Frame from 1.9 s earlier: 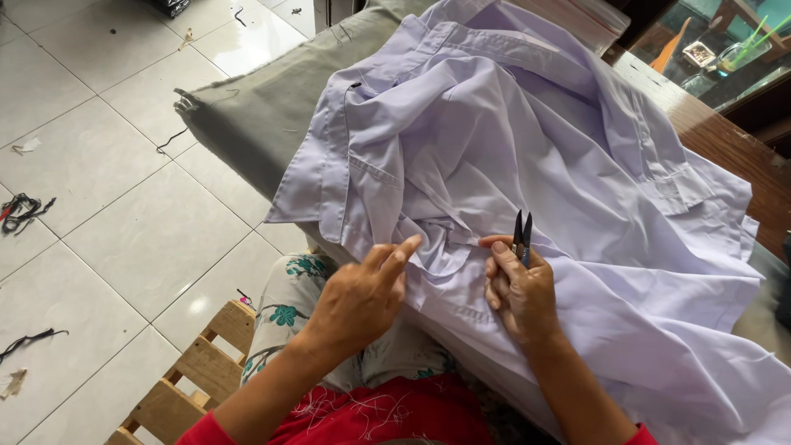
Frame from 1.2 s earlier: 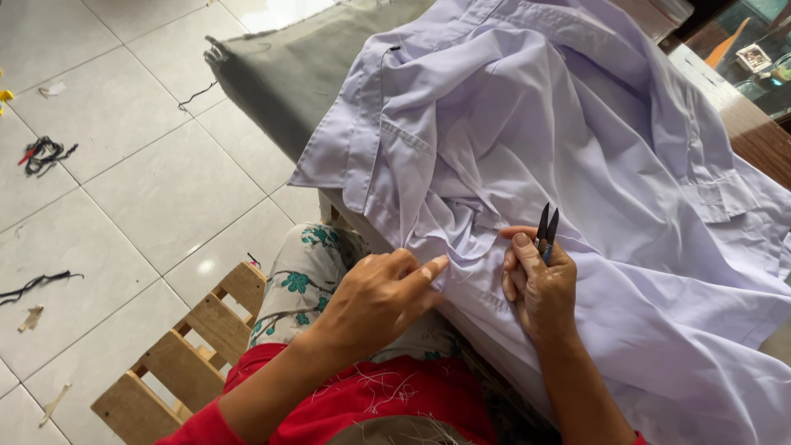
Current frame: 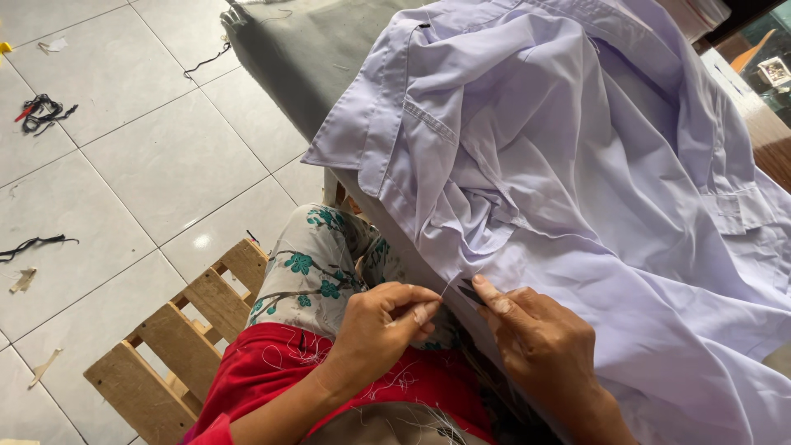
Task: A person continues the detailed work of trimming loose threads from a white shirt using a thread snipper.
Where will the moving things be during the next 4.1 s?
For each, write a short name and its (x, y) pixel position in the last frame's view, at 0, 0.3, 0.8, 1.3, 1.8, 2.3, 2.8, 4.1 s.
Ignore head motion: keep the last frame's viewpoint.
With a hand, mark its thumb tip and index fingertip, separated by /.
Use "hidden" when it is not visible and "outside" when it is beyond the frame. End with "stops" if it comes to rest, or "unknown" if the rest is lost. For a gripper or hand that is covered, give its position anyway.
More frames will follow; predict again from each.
white shirt: (575, 192) (574, 192) (572, 193) (592, 177) (571, 181) (577, 185) (580, 179) (580, 179)
black thread snipper: (480, 298) (469, 296) (520, 285) (527, 295) (522, 258) (477, 287) (491, 347) (574, 221)
left hand: (433, 310)/(442, 303) (440, 317)/(447, 311) (451, 298)/(465, 281) (476, 265)/(479, 264) (455, 267)/(453, 268) (453, 278)/(451, 279) (460, 290)/(420, 308) (520, 320)/(502, 356)
right hand: (506, 300)/(477, 279) (495, 302)/(466, 284) (514, 298)/(520, 262) (515, 305)/(518, 271) (513, 274)/(511, 237) (504, 292)/(477, 278) (507, 362)/(478, 338) (560, 231)/(552, 199)

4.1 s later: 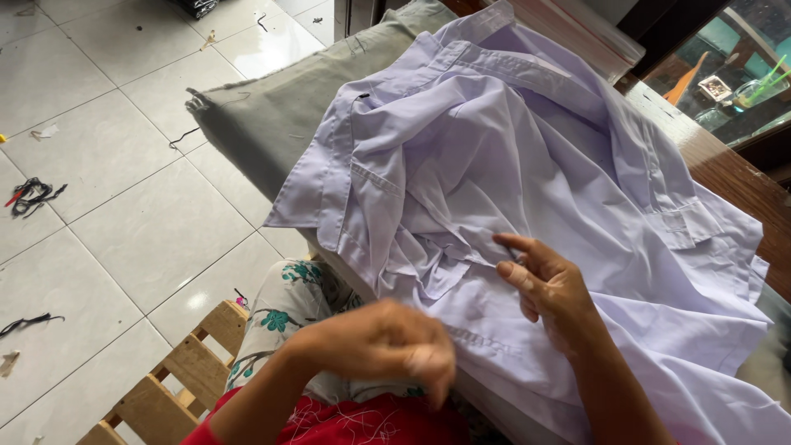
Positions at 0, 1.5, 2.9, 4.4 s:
white shirt: (525, 210) (564, 200) (505, 226) (495, 221)
black thread snipper: (515, 256) outside outside outside
left hand: (442, 364)/(439, 400) (481, 230)/(486, 218) (525, 339)/(515, 339) (517, 310)/(509, 316)
right hand: (503, 267)/(495, 237) outside outside (777, 444)/(781, 444)

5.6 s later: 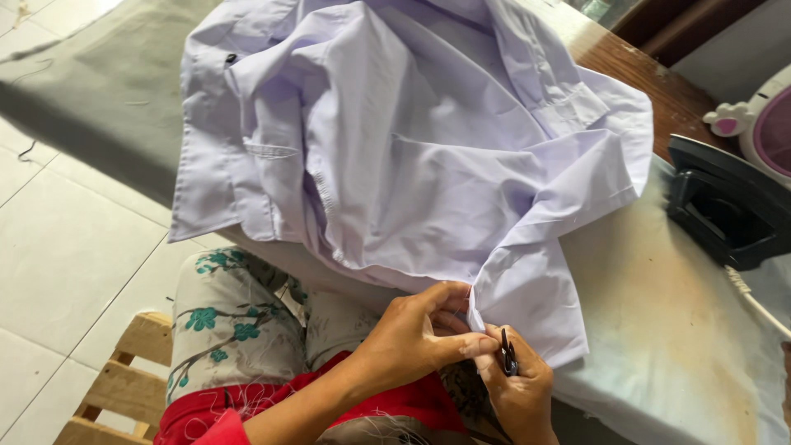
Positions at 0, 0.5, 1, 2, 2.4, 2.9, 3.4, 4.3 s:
black thread snipper: (508, 354) (493, 327) (459, 320) (455, 322) (438, 317) (498, 310) (473, 311) (490, 337)
left hand: (490, 348)/(483, 300) (440, 295)/(448, 300) (411, 299)/(407, 311) (418, 298)/(408, 307) (418, 299)/(407, 305) (400, 355)/(357, 364) (436, 313)/(443, 306) (437, 315)/(451, 320)
right hand: (479, 346)/(475, 338) (497, 337)/(474, 326) (456, 329)/(454, 298) (453, 330)/(444, 300) (452, 326)/(433, 299) (489, 326)/(485, 287) (448, 314)/(452, 300) (477, 346)/(484, 339)

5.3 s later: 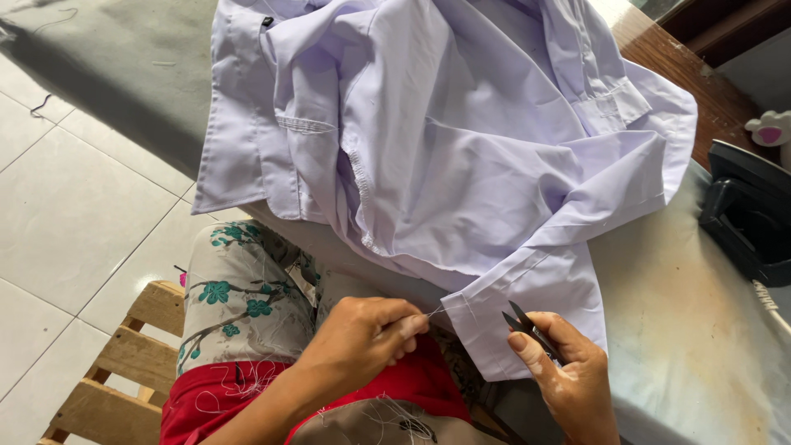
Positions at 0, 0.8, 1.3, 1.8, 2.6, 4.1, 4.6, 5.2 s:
black thread snipper: (529, 330) (497, 328) (489, 323) (521, 322) (563, 245) (744, 331) (674, 263) (559, 372)
left hand: (420, 323)/(421, 342) (447, 295)/(436, 310) (446, 308)/(460, 316) (404, 368)/(352, 368) (462, 301)/(449, 299) (476, 309)/(488, 299) (479, 305)/(485, 299) (583, 315)/(555, 262)
right hand: (514, 340)/(515, 330) (481, 336)/(495, 323) (482, 327)/(489, 316) (503, 328)/(510, 313) (546, 235)/(541, 235) (714, 318)/(719, 358) (656, 267)/(670, 264) (525, 356)/(541, 378)

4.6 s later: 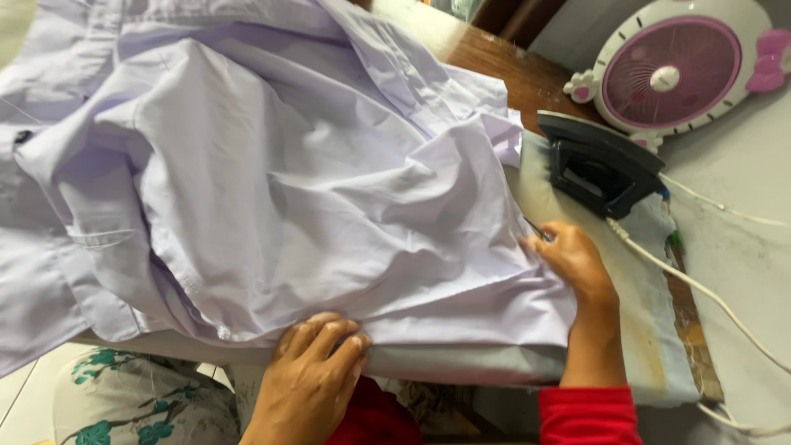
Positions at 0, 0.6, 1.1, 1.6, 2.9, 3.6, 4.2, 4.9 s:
white shirt: (278, 179) (279, 195) (283, 195) (280, 196) (278, 205) (281, 206) (272, 206) (267, 210)
black thread snipper: (539, 231) (463, 379) (470, 301) (503, 343) (486, 414) (498, 328) (479, 333) (455, 369)
left hand: (361, 350)/(365, 343) (445, 330)/(421, 280) (412, 322)/(428, 284) (403, 328)/(424, 287) (377, 351)/(384, 329) (418, 361)/(413, 367) (401, 360)/(416, 359) (416, 382)/(409, 392)
right hand: (526, 240)/(538, 232) (430, 376)/(449, 391) (444, 303)/(442, 298) (474, 338)/(490, 372) (451, 423)/(446, 426) (475, 340)/(474, 341) (458, 343)/(450, 355) (446, 378)/(453, 362)

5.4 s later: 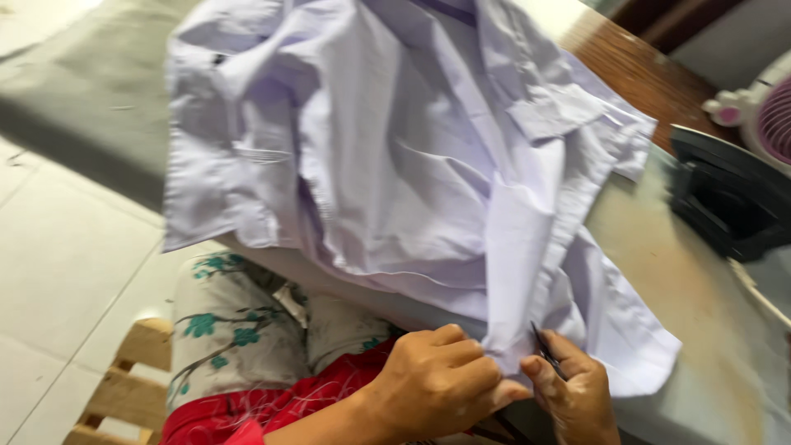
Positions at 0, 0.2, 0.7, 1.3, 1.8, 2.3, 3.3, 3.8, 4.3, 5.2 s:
white shirt: (408, 161) (422, 162) (430, 160) (419, 168) (412, 176) (410, 174) (401, 180) (411, 173) (414, 170) (416, 169)
black thread snipper: (546, 350) (602, 324) (569, 328) (428, 304) (404, 267) (409, 264) (415, 290) (401, 290) (410, 278) (415, 276)
left hand: (530, 382)/(469, 391) (446, 289)/(442, 294) (343, 261)/(337, 276) (359, 276)/(358, 300) (355, 290)/(353, 312) (356, 282)/(360, 291) (358, 281)/(371, 298) (363, 281)/(374, 296) (364, 281)/(366, 299) (358, 271)/(376, 284)
right hand: (527, 358)/(528, 338) (566, 332)/(587, 326) (536, 301)/(526, 289) (398, 294)/(395, 286) (380, 272)/(381, 278) (387, 278)/(391, 287) (413, 298)/(406, 278) (402, 304)/(403, 290) (390, 289)/(395, 264) (413, 285)/(410, 264)

